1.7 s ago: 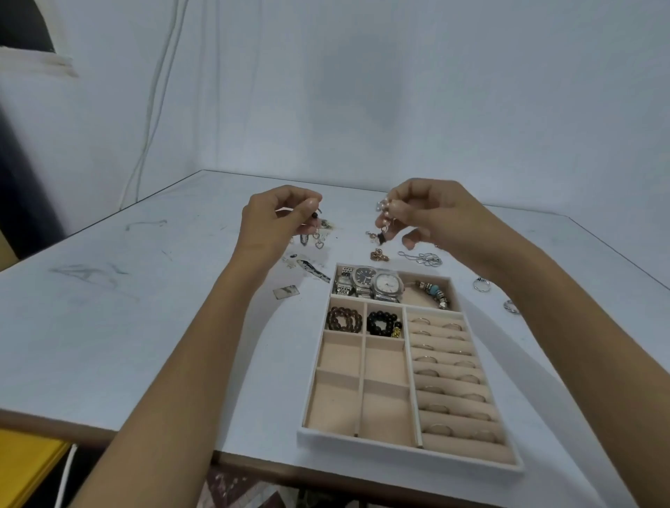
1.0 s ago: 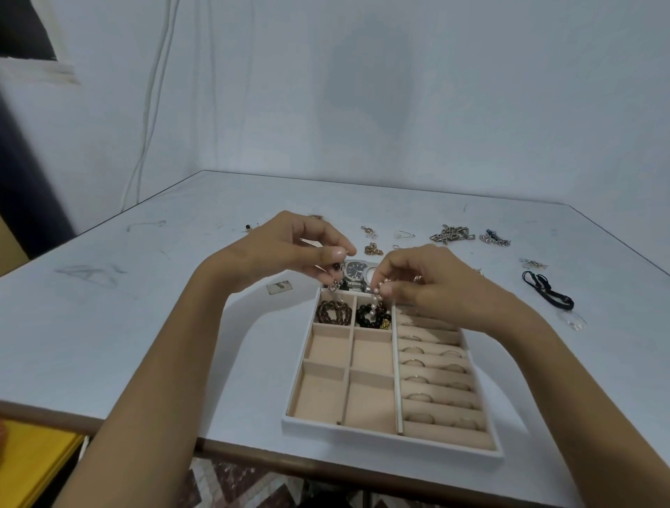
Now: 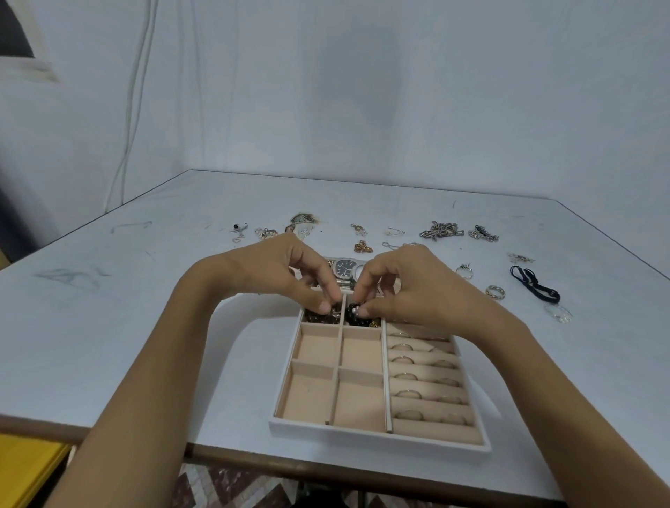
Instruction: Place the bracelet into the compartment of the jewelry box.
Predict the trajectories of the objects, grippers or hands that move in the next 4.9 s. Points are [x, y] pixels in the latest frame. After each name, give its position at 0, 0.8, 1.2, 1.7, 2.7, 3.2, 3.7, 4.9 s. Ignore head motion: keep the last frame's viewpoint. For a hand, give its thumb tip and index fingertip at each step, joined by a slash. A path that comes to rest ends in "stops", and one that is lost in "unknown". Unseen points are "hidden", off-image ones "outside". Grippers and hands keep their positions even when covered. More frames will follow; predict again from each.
long silver link chain: [442, 230] [442, 230] [442, 230] [457, 232] [439, 134] [443, 128] [427, 207] [420, 206]
silver and black chain bracelet: [483, 234] [483, 234] [483, 234] [487, 231] [517, 203] [473, 229] hidden [500, 246]
left hand: [335, 313]/[343, 302] [355, 234]/[363, 231] [434, 216]/[433, 206] [449, 228]/[442, 219] [443, 50]/[453, 44] [452, 22]/[465, 19] [452, 121]/[460, 128] [451, 162]/[445, 188]
right hand: [356, 315]/[354, 305] [454, 224]/[443, 217] [493, 236]/[484, 214] [492, 236]/[486, 238] [507, 191]/[505, 187] [413, 238]/[413, 231] [441, 186]/[434, 187] [449, 217]/[444, 212]

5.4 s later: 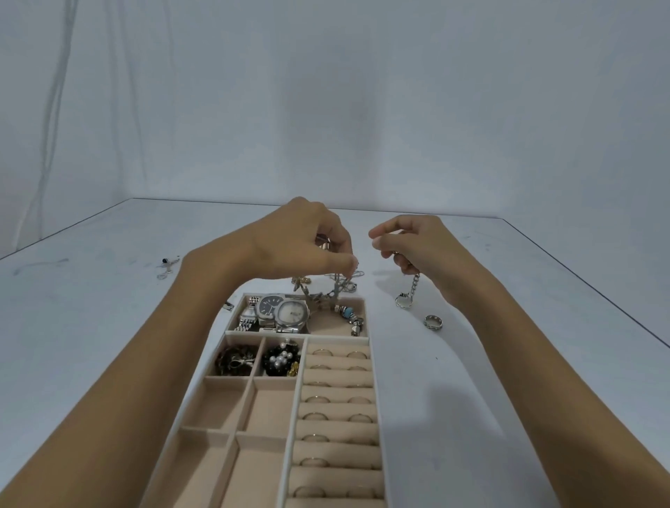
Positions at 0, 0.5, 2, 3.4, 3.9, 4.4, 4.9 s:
long silver link chain: [333, 274] [332, 289] [347, 220] [374, 218] [329, 216] [350, 267] [334, 310]
silver and black chain bracelet: [415, 281] [418, 282] [415, 296] [402, 307] [414, 305] stops
left hand: [361, 262]/[351, 274] [361, 281]/[349, 281] [370, 167]/[389, 136] [398, 149]/[402, 114] [351, 144]/[355, 127] [369, 229]/[376, 210] [346, 279]/[363, 271]
right hand: [376, 241]/[370, 236] [377, 243]/[371, 240] [374, 261]/[365, 259] [356, 300]/[344, 289] [363, 289]/[359, 285] stops

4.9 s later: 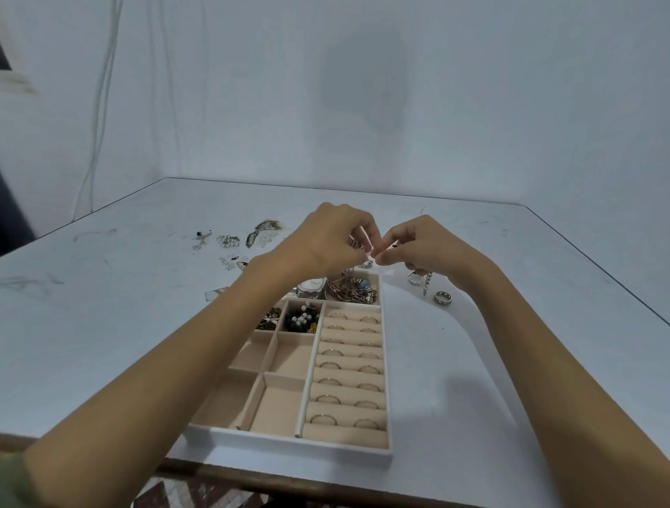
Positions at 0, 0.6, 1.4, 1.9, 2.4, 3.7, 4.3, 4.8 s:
silver and black chain bracelet: [427, 280] [428, 280] [429, 282] [431, 282] [431, 282] [292, 306] [282, 339] [286, 357]
left hand: [362, 253]/[378, 246] [352, 271]/[377, 256] [332, 261]/[324, 260] [341, 263]/[334, 259] [347, 260]/[342, 262] [238, 295]/[242, 269] stops
right hand: [378, 262]/[376, 259] [380, 261]/[377, 259] [382, 264]/[377, 262] [382, 263]/[376, 262] [383, 261]/[377, 259] [260, 274]/[240, 269] [272, 317]/[263, 307] [277, 348]/[271, 337]

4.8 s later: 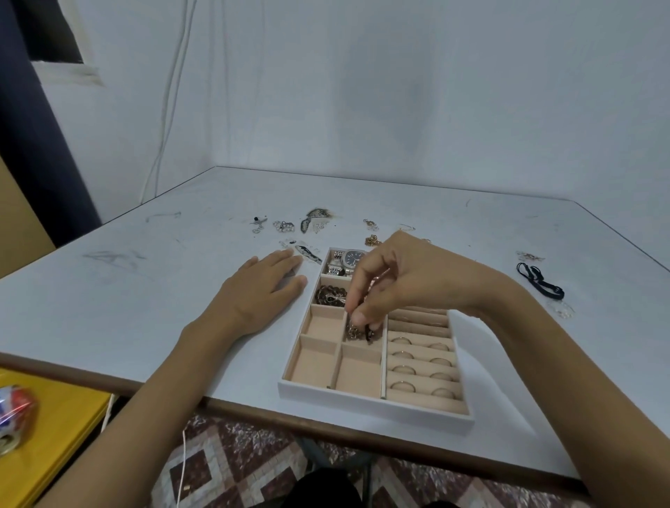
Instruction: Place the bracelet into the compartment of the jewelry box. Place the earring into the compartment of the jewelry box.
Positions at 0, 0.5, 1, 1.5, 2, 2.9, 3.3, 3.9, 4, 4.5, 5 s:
black cord bracelet: [540, 281] [540, 281] [540, 281] [540, 281] [540, 281] [546, 280] [542, 260] [362, 223] [335, 230] [330, 285] [328, 320]
thin pearl bracelet: [562, 309] [562, 309] [562, 309] [562, 309] [562, 309] [566, 308] [550, 291] [470, 233] [449, 236] [392, 263] [386, 270]
left hand: [302, 274]/[302, 251] [303, 274]/[302, 251] [303, 275]/[301, 254] [307, 264]/[307, 252] [529, 270]/[553, 257] [520, 261]/[526, 257] [509, 254]/[519, 257] [364, 221]/[367, 215] [337, 227]/[340, 222] [335, 280]/[334, 275] [328, 303]/[340, 303]
right hand: [357, 321]/[351, 311] [355, 323]/[352, 313] [350, 331]/[347, 317] [468, 239]/[467, 229] [566, 286]/[553, 279] [564, 309]/[564, 304] [550, 284]/[549, 289] [470, 224]/[468, 219] [450, 227]/[448, 220] [394, 253]/[390, 248] [387, 259]/[384, 252]

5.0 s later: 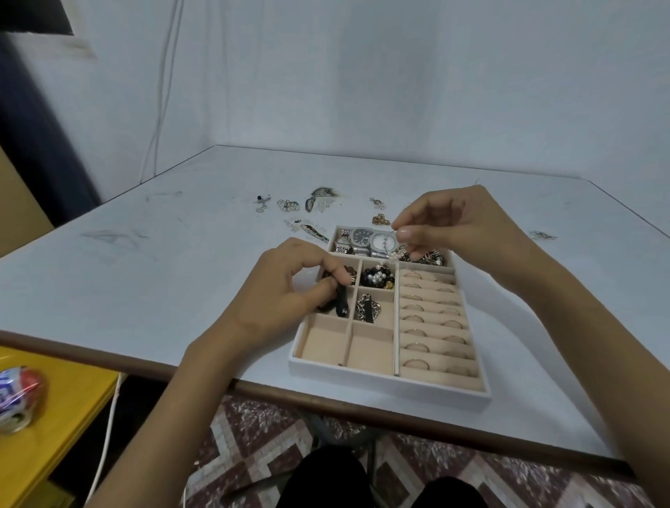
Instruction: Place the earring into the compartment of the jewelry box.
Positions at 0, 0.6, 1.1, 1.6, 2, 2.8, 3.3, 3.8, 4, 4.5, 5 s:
thin pearl bracelet: [398, 246] [371, 283] [371, 283] [371, 283] [379, 272] [386, 261] [369, 287] [322, 349] stops
left hand: [337, 281]/[350, 280] [331, 278]/[352, 286] [335, 289]/[352, 307] [315, 280]/[350, 280] [324, 283]/[350, 271] [325, 282]/[341, 294] [300, 284]/[307, 250] [302, 286]/[309, 249] [305, 284]/[311, 251] [305, 287]/[311, 249] [313, 256]/[314, 242]
right hand: [398, 235]/[395, 228] [371, 270]/[365, 262] [371, 272]/[365, 263] [374, 270]/[368, 261] [379, 261]/[374, 252] [389, 250]/[383, 241] [367, 273]/[361, 268] [312, 334]/[307, 331] [310, 337]/[306, 332] [351, 252]/[352, 255] [476, 241]/[474, 234]

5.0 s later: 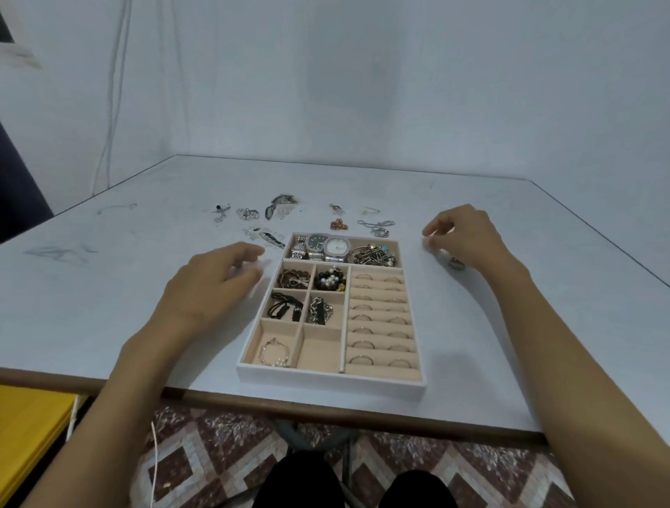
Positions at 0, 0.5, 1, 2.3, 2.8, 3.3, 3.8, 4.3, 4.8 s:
thick silver ring: [456, 264] [456, 264] [459, 265] [285, 299] [290, 304] stops
thin silver hoop: [429, 243] [429, 243] [469, 229] [412, 222] [372, 229] [322, 311] [323, 313] [331, 318] [331, 318]
left hand: [265, 263]/[269, 249] [404, 222]/[415, 220] [458, 258]/[446, 258] [285, 300]/[296, 287] [251, 283]/[253, 251] [257, 286]/[248, 250] [258, 286]/[249, 249] [260, 282]/[250, 252] [297, 221]/[310, 214]
right hand: [426, 242]/[424, 235] [446, 241]/[433, 232] [483, 237]/[465, 228] [408, 220]/[407, 214] [373, 234]/[372, 224] [317, 314]/[312, 301] [315, 312]/[309, 302] [326, 276]/[316, 268] [408, 227]/[402, 222]

